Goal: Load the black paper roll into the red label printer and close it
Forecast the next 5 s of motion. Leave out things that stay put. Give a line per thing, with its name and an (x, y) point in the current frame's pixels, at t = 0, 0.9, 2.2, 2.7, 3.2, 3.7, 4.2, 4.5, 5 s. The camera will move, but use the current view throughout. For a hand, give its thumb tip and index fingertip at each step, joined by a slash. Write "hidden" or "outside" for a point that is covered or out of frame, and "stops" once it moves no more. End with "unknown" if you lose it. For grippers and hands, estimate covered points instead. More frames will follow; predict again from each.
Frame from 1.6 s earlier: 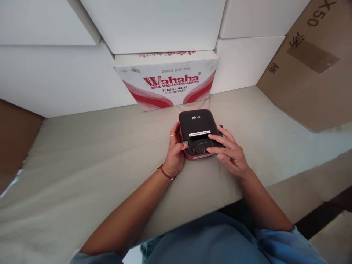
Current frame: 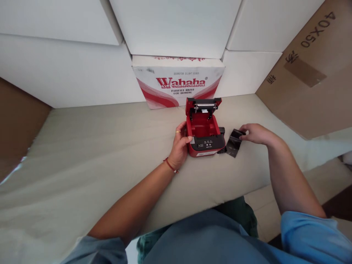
thick black paper roll: (222, 132) (219, 128) (203, 130) stops
left hand: (191, 136)/(187, 123) (192, 137)/(187, 122) (206, 146)/(192, 123) (208, 147)/(192, 123) (206, 148)/(191, 124) (206, 148)/(190, 124) (193, 141)/(187, 125) stops
right hand: (242, 136)/(239, 133) (222, 133)/(213, 126) (215, 157)/(207, 144) (231, 89)/(224, 80) (222, 124)/(209, 130) (219, 142)/(208, 139) (224, 149)/(212, 150) (223, 149)/(213, 150) (216, 147)/(214, 151)

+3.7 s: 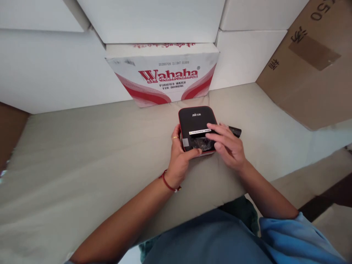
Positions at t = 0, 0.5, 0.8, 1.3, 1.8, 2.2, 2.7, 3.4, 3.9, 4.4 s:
thin black paper roll: (234, 132) (234, 132) (234, 132) (234, 132) (234, 132) (234, 132) (234, 132) (234, 132) (233, 135) (251, 128)
thick black paper roll: (197, 130) (197, 130) (197, 130) (197, 130) (199, 129) (199, 132) (197, 129) (243, 108) (220, 125) (220, 125)
left hand: (201, 150)/(183, 124) (187, 142)/(180, 125) (187, 142)/(179, 120) (187, 143)/(179, 120) (186, 139)/(181, 121) stops
right hand: (215, 143)/(203, 140) (221, 151)/(208, 152) (220, 150)/(209, 152) (212, 149)/(210, 153) (203, 122)/(200, 123) (208, 124)/(205, 126) (199, 122)/(197, 124) (239, 118)/(233, 113) (229, 127)/(226, 119) (240, 135)/(236, 125)

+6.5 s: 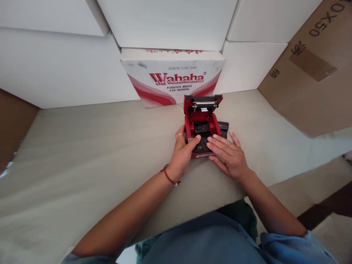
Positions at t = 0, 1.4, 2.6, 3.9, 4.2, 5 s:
thin black paper roll: (202, 129) (202, 129) (202, 129) hidden (236, 157) (236, 157)
left hand: (199, 135)/(191, 123) (205, 150)/(190, 124) (192, 142)/(185, 122) stops
right hand: (210, 155)/(206, 143) (226, 133)/(213, 133) (224, 154)/(209, 148) unknown

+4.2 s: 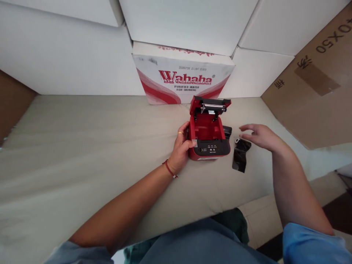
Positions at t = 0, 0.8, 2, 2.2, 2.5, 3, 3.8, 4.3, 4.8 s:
thick black paper roll: (227, 132) (233, 136) (207, 131) stops
left hand: (195, 142)/(190, 123) (195, 142)/(190, 123) (207, 149)/(193, 122) (207, 150)/(193, 121) (205, 149)/(193, 122) (188, 135)/(189, 126) (190, 135)/(190, 126) unknown
right hand: (238, 135)/(236, 130) (235, 141)/(229, 132) (221, 159)/(214, 153) (220, 133)/(213, 133) (204, 123)/(202, 126) (207, 129)/(207, 125) (215, 152)/(207, 145) (212, 163)/(203, 148) (248, 102)/(243, 89)

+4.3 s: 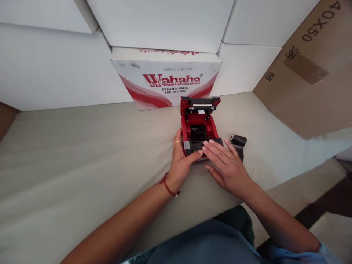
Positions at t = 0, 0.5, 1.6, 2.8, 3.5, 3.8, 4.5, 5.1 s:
thin black paper roll: (238, 141) (238, 141) (238, 141) (238, 141) (238, 141) (238, 141) (236, 141) (204, 130)
thick black paper roll: (199, 133) (199, 133) hidden (197, 134) (201, 131) (208, 130) (222, 129) (222, 129)
right hand: (207, 164)/(198, 149) (238, 98)/(233, 85) (225, 135)/(209, 135) (203, 130)/(201, 134) (203, 134)/(202, 126) unknown

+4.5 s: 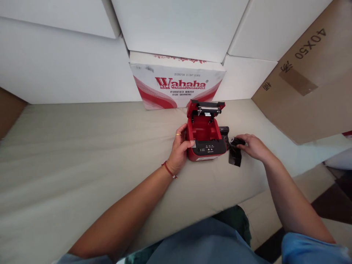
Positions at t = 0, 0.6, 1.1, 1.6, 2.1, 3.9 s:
thin black paper roll: (238, 143) (212, 130) (204, 131) (204, 133) (204, 133) hidden
left hand: (194, 142)/(188, 125) (194, 142)/(189, 125) (194, 142)/(188, 125) (194, 142)/(189, 126) (202, 145)/(192, 124) unknown
right hand: (239, 146)/(234, 140) (215, 132)/(208, 126) (206, 131)/(197, 124) (213, 163)/(206, 144) (212, 164)/(205, 145) (227, 140)/(214, 138)

